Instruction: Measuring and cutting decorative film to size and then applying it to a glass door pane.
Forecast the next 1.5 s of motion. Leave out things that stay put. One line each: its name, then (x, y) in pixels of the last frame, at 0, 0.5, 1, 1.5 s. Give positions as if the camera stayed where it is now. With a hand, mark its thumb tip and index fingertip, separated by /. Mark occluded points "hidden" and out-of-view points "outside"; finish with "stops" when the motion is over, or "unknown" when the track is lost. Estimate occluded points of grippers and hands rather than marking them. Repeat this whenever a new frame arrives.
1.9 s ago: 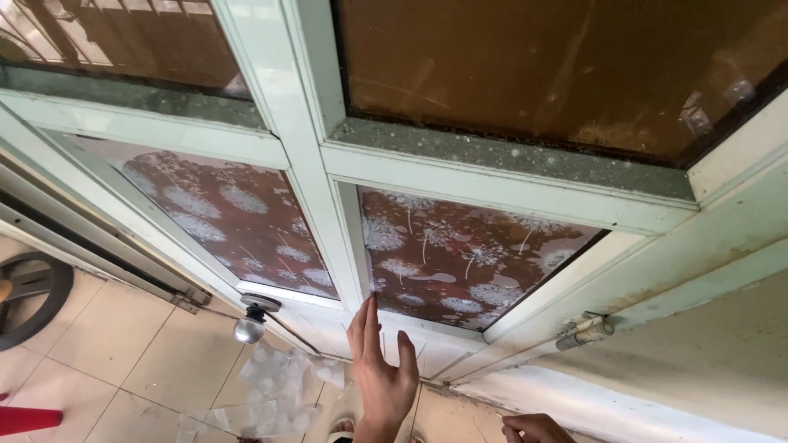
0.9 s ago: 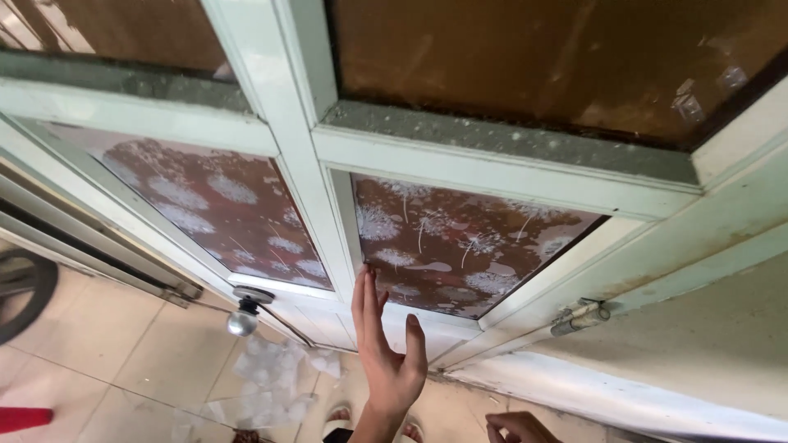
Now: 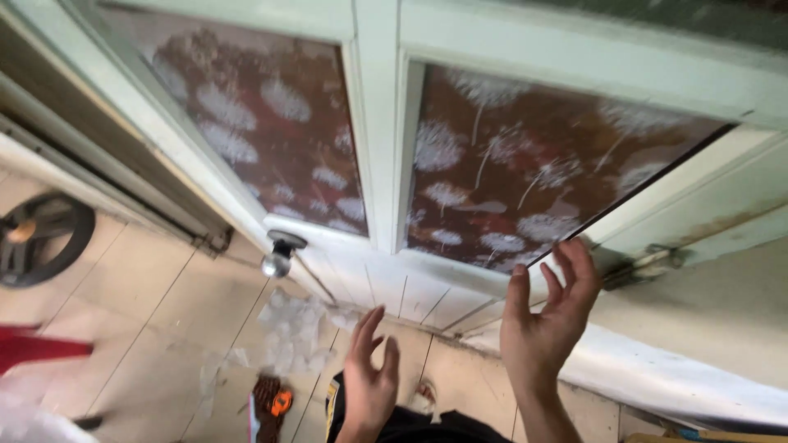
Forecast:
dandelion-patterned window film sheet: (529, 172) (529, 172) (504, 169) (495, 184)
left hand: (391, 338)/(383, 309) (350, 328)/(353, 304) (320, 318)/(329, 296) (340, 302)/(352, 287)
right hand: (522, 270)/(574, 244) (529, 278)/(556, 255) (536, 257)/(559, 249) (505, 271)/(506, 281)

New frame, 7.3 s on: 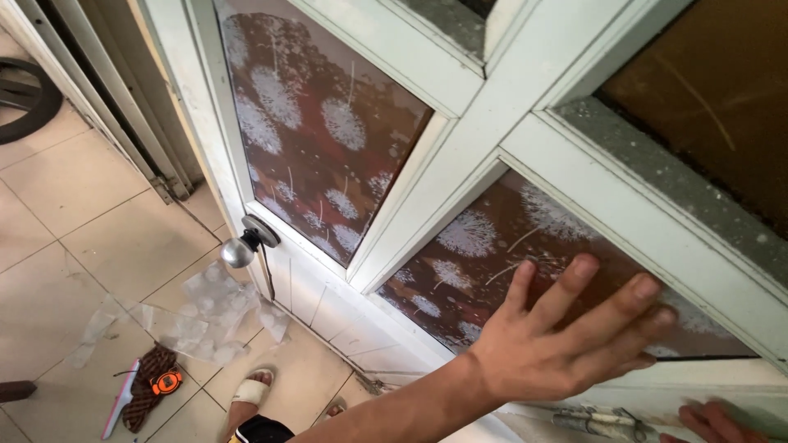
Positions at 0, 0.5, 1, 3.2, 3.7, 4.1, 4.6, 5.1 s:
dandelion-patterned window film sheet: (517, 273) (520, 268) (530, 272) (529, 309) (529, 309) (523, 318) (520, 323) (491, 308)
left hand: (655, 358)/(668, 313) (640, 364)/(661, 325) (564, 354)/(605, 353) (302, 421)/(304, 407) (474, 382)/(502, 337) (484, 342)/(542, 302) (466, 321)/(529, 291) (475, 329)/(523, 298)

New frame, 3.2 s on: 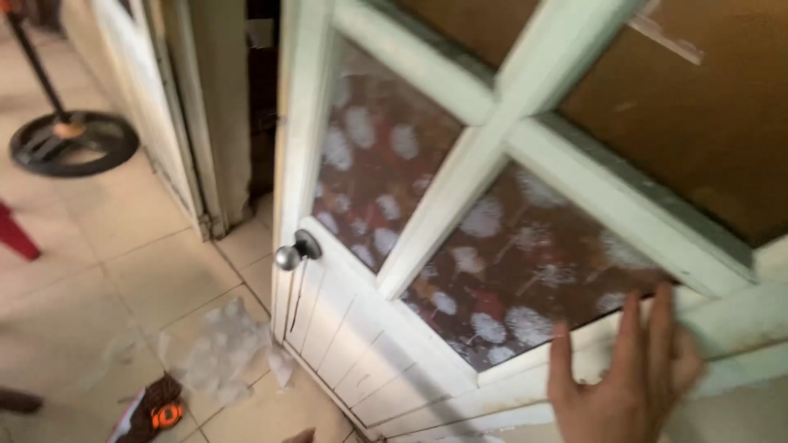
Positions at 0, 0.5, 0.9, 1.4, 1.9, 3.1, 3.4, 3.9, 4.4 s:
dandelion-patterned window film sheet: (523, 271) (523, 271) (522, 277) (521, 280) (501, 298) (479, 307) (483, 302) stops
left hand: (325, 409)/(327, 399) (485, 305)/(505, 274) (493, 264)/(528, 229) (481, 253)/(520, 220) (486, 285)/(520, 254) (500, 305)/(519, 265) stops
right hand: (559, 321)/(626, 291) (600, 324)/(670, 311) (609, 302)/(647, 306) (593, 326)/(623, 323) (497, 344)/(491, 363) (473, 366)/(479, 387) (480, 372)/(483, 390) (480, 371)/(485, 402) (481, 372)/(482, 399)

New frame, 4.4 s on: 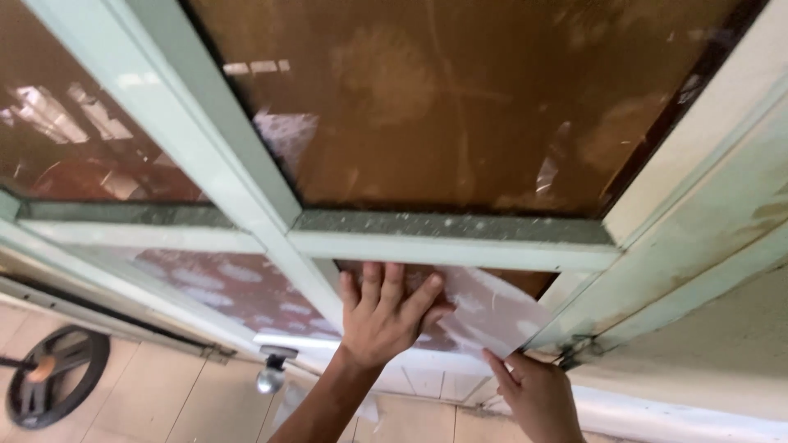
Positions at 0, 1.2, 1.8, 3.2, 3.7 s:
dandelion-patterned window film sheet: (446, 308) (433, 313) (441, 284) (460, 292) (460, 292)
left hand: (453, 313)/(437, 280) (514, 291)/(510, 269) (524, 334)/(531, 316) (437, 391)/(416, 366) (429, 347)/(386, 337)
right hand: (487, 360)/(504, 383) (526, 276)/(551, 305) (563, 272)/(584, 316) (568, 334)/(568, 354) (566, 343)/(573, 368)

